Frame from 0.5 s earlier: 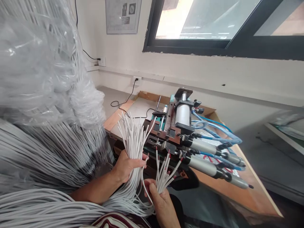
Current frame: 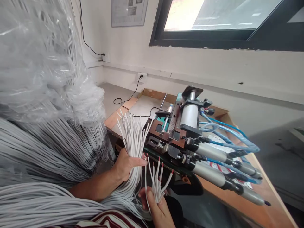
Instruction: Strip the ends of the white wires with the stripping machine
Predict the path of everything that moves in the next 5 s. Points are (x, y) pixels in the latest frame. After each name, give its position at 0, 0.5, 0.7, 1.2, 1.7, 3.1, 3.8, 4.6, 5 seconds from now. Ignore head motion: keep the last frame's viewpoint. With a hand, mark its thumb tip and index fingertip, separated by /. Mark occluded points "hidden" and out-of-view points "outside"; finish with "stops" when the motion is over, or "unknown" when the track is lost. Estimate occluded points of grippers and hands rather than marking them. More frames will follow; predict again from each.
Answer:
large bundle of white wires: (135, 152) (134, 150) (134, 151) (137, 151) (138, 155) (137, 155) (138, 155) (139, 161) (139, 160)
small bunch of stripped white wires: (158, 191) (151, 188) (149, 187) (181, 189) (164, 204) stops
red-handled cutters: hidden hidden hidden hidden hidden hidden (217, 219) (169, 196) (180, 202)
left hand: (147, 164)/(146, 155) (146, 162)/(145, 153) (145, 162)/(144, 155) (148, 164)/(146, 158) (151, 168)/(148, 161) (148, 168)/(146, 161) (148, 171)/(147, 165) (148, 181)/(150, 172) (147, 180)/(148, 172)
right hand: (147, 188)/(141, 200) (145, 191)/(140, 202) (142, 190)/(138, 202) (177, 182)/(201, 178) (148, 176)/(145, 183) unknown

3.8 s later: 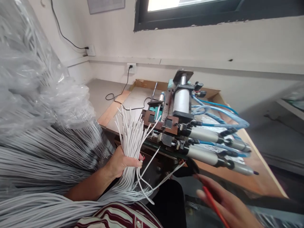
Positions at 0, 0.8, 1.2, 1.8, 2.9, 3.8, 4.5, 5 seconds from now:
large bundle of white wires: (131, 151) (133, 156) (133, 156) (124, 152) (127, 151) (130, 136) (133, 138) (134, 139)
small bunch of stripped white wires: (164, 181) (164, 181) (164, 181) (164, 181) (164, 181) (149, 155) (161, 147) (158, 146)
red-handled cutters: (210, 198) (163, 186) (175, 189) hidden hidden hidden hidden hidden
left hand: (142, 165)/(142, 159) (143, 175)/(144, 165) (142, 173)/(143, 165) (136, 163)/(135, 158) (140, 161)/(138, 156) (141, 141)/(138, 139) (143, 145)/(143, 142) (144, 147)/(143, 143)
right hand: (191, 194)/(185, 177) (152, 186)/(153, 185) (163, 187)/(162, 184) unknown

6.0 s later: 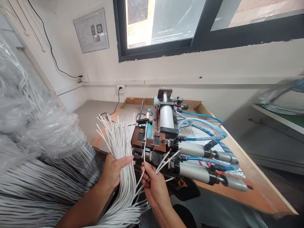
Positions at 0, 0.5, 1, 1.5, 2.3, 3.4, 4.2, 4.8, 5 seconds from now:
large bundle of white wires: (123, 155) (127, 162) (124, 164) (125, 166) (123, 164) stops
small bunch of stripped white wires: (159, 169) (154, 169) (158, 172) (150, 171) (153, 167) (151, 170) (152, 167) (158, 172) (155, 168)
left hand: (133, 157)/(131, 152) (139, 171)/(137, 163) (134, 172)/(133, 168) (136, 175)/(135, 168) (135, 172)/(133, 165) (137, 175)/(135, 166) (136, 172)/(134, 168) (133, 170)/(132, 167) (135, 172)/(133, 166)
right hand: (144, 162)/(143, 165) (142, 162)/(138, 164) (142, 167)/(144, 175) (137, 167)/(136, 172) (142, 162)/(140, 166) (138, 168)/(136, 171) (139, 164)/(135, 166) (142, 168)/(140, 172) (140, 165)/(138, 169)

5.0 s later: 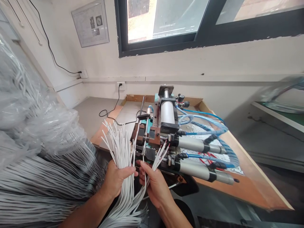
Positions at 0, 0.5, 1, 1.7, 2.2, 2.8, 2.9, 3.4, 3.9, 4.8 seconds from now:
large bundle of white wires: (123, 161) (122, 160) (124, 160) (123, 163) (125, 169) (123, 167) (123, 167) (122, 166) (123, 165) (124, 158)
small bunch of stripped white wires: (156, 165) (160, 169) (157, 164) (161, 168) (158, 172) (168, 194) (167, 192) (165, 183) (157, 178) (146, 169)
left hand: (136, 168)/(133, 162) (134, 167)/(132, 164) (137, 168)/(134, 163) (137, 171)/(133, 167) (139, 177)/(137, 175) (133, 175)/(132, 172) (134, 175)/(132, 173) (134, 172)/(131, 170) (137, 172)/(133, 167) (137, 164)/(134, 160)
right hand: (141, 162)/(139, 166) (145, 163)/(145, 166) (143, 158)/(141, 161) (145, 161)/(143, 166) (140, 169)/(139, 173) (147, 185)/(144, 191) (146, 185)/(144, 194) (143, 179)/(144, 190) (143, 183)/(142, 177) (144, 165)/(138, 170)

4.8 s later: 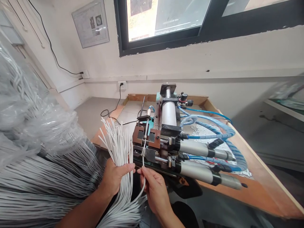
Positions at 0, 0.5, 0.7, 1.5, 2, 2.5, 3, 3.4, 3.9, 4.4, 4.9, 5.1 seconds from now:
small bunch of stripped white wires: (144, 171) (154, 171) (156, 167) (155, 172) (150, 169) (158, 168) (154, 170) (160, 167) (154, 169) (159, 171) stops
left hand: (135, 166)/(131, 161) (132, 160)/(130, 158) (132, 157)/(130, 154) (136, 171)/(133, 170) (137, 172)/(136, 170) (134, 167)/(132, 164) (137, 173)/(136, 168) (134, 166)/(131, 161) (136, 171)/(134, 169) (134, 169)/(131, 164) (136, 172)/(132, 166) (134, 168)/(130, 162)
right hand: (142, 167)/(136, 171) (141, 168)/(138, 171) (142, 162)/(140, 166) (143, 164)/(140, 166) (137, 165)/(134, 167) (143, 161)/(140, 163) (138, 165)/(136, 167) (143, 158)/(143, 160) (137, 164)/(135, 167) (141, 164)/(140, 168) (141, 165)/(140, 167) (142, 161)/(142, 165)

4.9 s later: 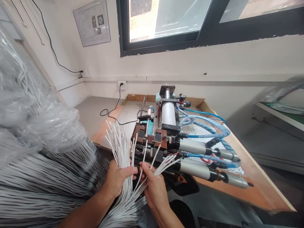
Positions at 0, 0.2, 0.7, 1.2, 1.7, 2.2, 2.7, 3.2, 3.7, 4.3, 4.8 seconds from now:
large bundle of white wires: (123, 161) (123, 159) (125, 163) (125, 161) (124, 159) (126, 159) (125, 166) (126, 167) (122, 156) (124, 153) (123, 158)
small bunch of stripped white wires: (160, 169) (160, 168) (157, 169) (159, 165) (159, 168) (157, 163) (161, 177) (153, 172) (160, 169) (163, 164) (161, 172)
left hand: (138, 170)/(134, 164) (136, 166)/(132, 160) (139, 170)/(137, 169) (136, 168)/(134, 164) (135, 165)/(133, 162) (137, 166)/(135, 159) (136, 174)/(134, 171) (138, 176)/(138, 172) (134, 161)/(132, 159) (137, 158)/(134, 154) (135, 163)/(133, 162)
right hand: (143, 163)/(142, 165) (144, 159)/(143, 163) (140, 164)/(139, 167) (144, 160)/(142, 165) (143, 160)/(141, 163) (142, 156)/(139, 159) (142, 170)/(140, 174) (138, 170)/(135, 172) (141, 166)/(139, 165) (145, 159)/(145, 160) (143, 170)/(140, 170)

